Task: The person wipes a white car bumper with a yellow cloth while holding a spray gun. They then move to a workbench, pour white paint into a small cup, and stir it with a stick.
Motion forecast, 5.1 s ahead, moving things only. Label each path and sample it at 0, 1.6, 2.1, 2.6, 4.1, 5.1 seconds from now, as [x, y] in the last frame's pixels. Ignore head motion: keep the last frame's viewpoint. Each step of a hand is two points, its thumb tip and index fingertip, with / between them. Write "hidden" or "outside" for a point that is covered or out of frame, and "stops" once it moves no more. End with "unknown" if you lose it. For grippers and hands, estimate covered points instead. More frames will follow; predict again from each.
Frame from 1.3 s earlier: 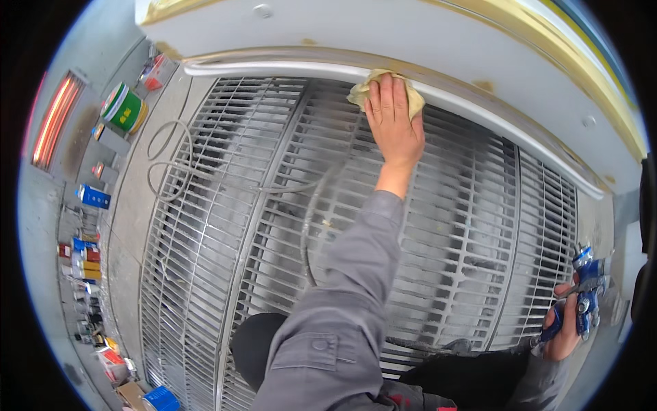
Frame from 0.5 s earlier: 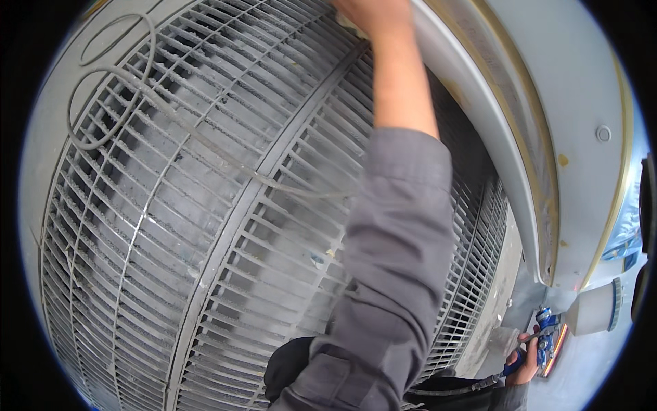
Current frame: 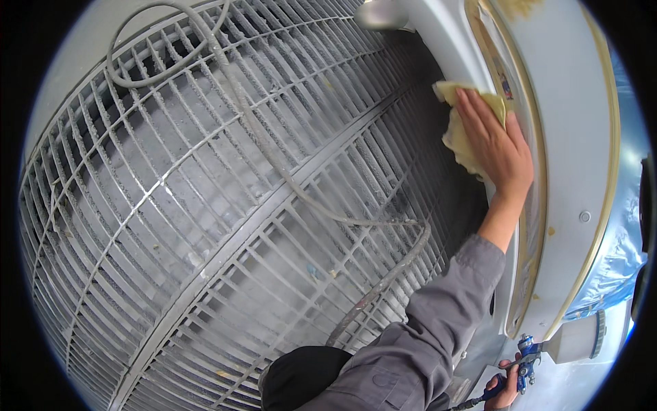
yellow cloth: [468, 125] outside [467, 136] [480, 166] [478, 316] [423, 132]
blue spray gun with white cup and air hose: [530, 357] [539, 374] [570, 353] [550, 358] [496, 367] [545, 250]
left hand: [507, 112]/[466, 89] outside/[399, 2] [488, 110]/[460, 98] [501, 154]/[470, 140] [484, 290]/[490, 291] [424, 115]/[422, 112]
right hand: [516, 365]/[510, 360] [522, 388]/[514, 386] [549, 366]/[540, 359] [533, 370]/[525, 360] [493, 364]/[490, 356] [528, 253]/[527, 245]

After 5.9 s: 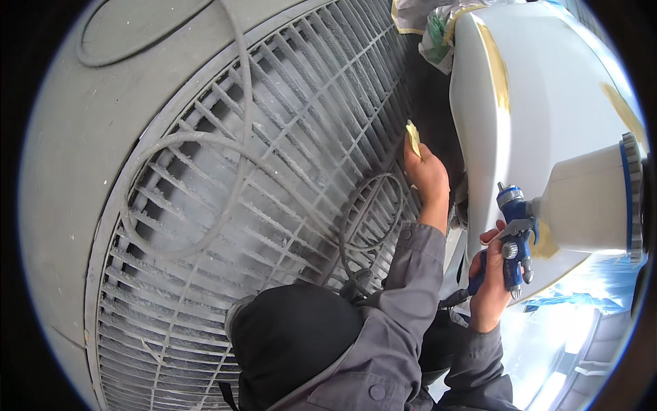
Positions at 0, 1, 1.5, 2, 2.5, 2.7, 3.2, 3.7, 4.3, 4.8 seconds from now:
yellow cloth: [413, 141] [453, 84] [458, 189] [448, 60] [442, 156] [446, 198] [429, 279] [461, 401] outside outside
blue spray gun with white cup and air hose: [518, 228] [529, 284] [527, 279] [517, 310] [479, 349] [467, 342] [444, 343] [456, 369] [523, 406] hidden
left hand: [419, 142]/[408, 130] [458, 72]/[471, 78] [479, 195]/[467, 174] [450, 63]/[461, 67] [457, 155]/[454, 137] [457, 179]/[461, 163] [438, 266]/[436, 271] [470, 388]/[455, 387] outside outside
right hand: [500, 233]/[498, 220] [503, 293]/[510, 275] [501, 290]/[503, 274] [498, 317]/[496, 303] [467, 350]/[468, 339] [458, 341]/[460, 334] [442, 343]/[440, 335] [457, 373]/[451, 366] outside/[519, 404] unknown

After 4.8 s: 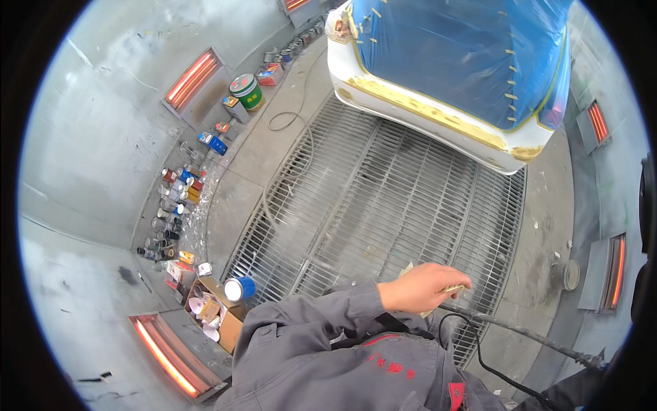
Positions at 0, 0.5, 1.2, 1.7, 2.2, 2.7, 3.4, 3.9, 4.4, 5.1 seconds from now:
yellow cloth: [431, 288] [530, 332] [571, 210] [563, 197] [531, 155] [531, 149] [535, 154] [525, 152] [536, 147] [542, 140]
blue spray gun with white cup and air hose: hidden hidden [638, 216] [608, 159] [578, 161] [579, 161] [588, 166] [569, 172] stops
left hand: [450, 291]/[469, 286] [540, 325]/[545, 317] [565, 195]/[570, 197] [562, 190]/[556, 189] [531, 158]/[534, 149] [540, 147]/[540, 139] [546, 154]/[545, 143] [533, 142]/[526, 137] [542, 140]/[540, 134] [546, 136]/[551, 129]

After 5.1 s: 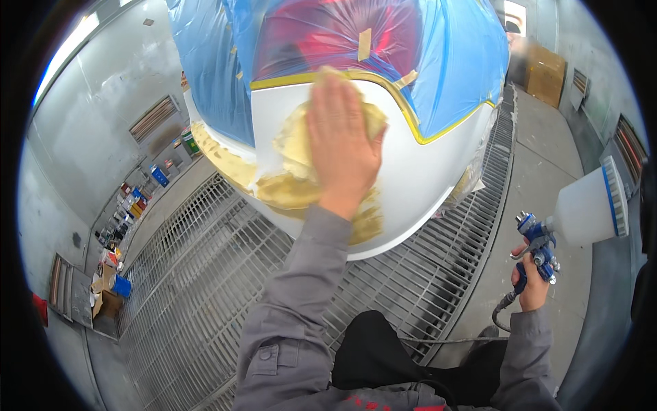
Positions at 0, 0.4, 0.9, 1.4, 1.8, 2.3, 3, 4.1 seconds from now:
yellow cloth: [323, 132] [300, 134] [360, 141] [308, 128] [397, 190] [302, 167] [256, 206] [351, 221]
blue spray gun with white cup and air hose: [540, 242] [541, 248] [539, 246] [544, 254] [535, 252] [542, 260] [526, 252] [468, 238]
left hand: [382, 126]/[347, 82] [349, 115]/[306, 82] [401, 146]/[385, 100] [357, 102]/[306, 78] [408, 201]/[416, 166] [332, 147]/[291, 122] [266, 191]/[255, 175] [383, 207]/[371, 189]
right hand: [528, 255]/[526, 240] [528, 260]/[526, 247] [527, 259]/[525, 245] [532, 266]/[529, 252] [524, 264]/[518, 261] [530, 272]/[526, 267] [514, 271]/[513, 250] [466, 254]/[462, 251]

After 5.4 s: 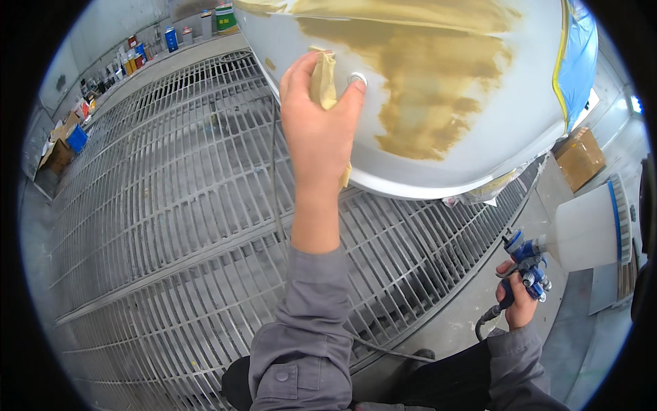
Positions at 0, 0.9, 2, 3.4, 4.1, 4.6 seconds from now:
yellow cloth: [324, 90] [313, 93] [304, 102] [336, 90] [341, 88] [321, 96]
blue spray gun with white cup and air hose: [528, 260] [526, 257] [446, 122] [516, 194] [510, 197] [508, 202]
left hand: [358, 84]/[328, 60] [350, 79]/[321, 59] [340, 89]/[317, 59] [348, 68]/[319, 53] [361, 85]/[329, 53] [322, 60]/[313, 50]
right hand: [515, 275]/[510, 264] [515, 273]/[510, 260] [428, 156]/[425, 160] [495, 219]/[488, 213] [491, 222]/[484, 220] [488, 230]/[480, 228]

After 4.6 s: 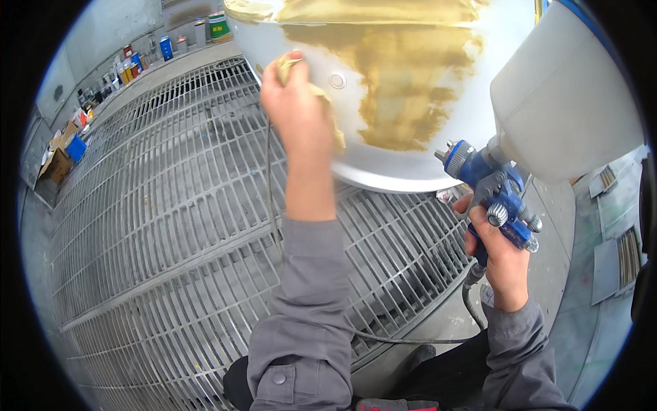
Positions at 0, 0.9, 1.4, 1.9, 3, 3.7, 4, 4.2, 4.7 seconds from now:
yellow cloth: [308, 95] [295, 92] [303, 103] [291, 119] [390, 194] [378, 179] [364, 144] [451, 4] [466, 60]
blue spray gun with white cup and air hose: [493, 183] [492, 206] [492, 219] [496, 213] [526, 231] [531, 230] [531, 227] [535, 220] [526, 216]
left hand: [307, 61]/[299, 52] [332, 78]/[296, 51] [334, 73]/[298, 56] [286, 111]/[286, 102] [423, 203]/[433, 182] [406, 198]/[425, 180] [392, 176]/[410, 155] [469, 43]/[493, 15] [461, 112]/[484, 83]
right hand: [475, 211]/[468, 211] [471, 233]/[463, 230] [476, 245]/[475, 229] [474, 237]/[477, 225] [517, 244]/[511, 243] [525, 242]/[515, 238] [524, 239]/[515, 230] [529, 226]/[517, 226] [523, 221]/[514, 213]

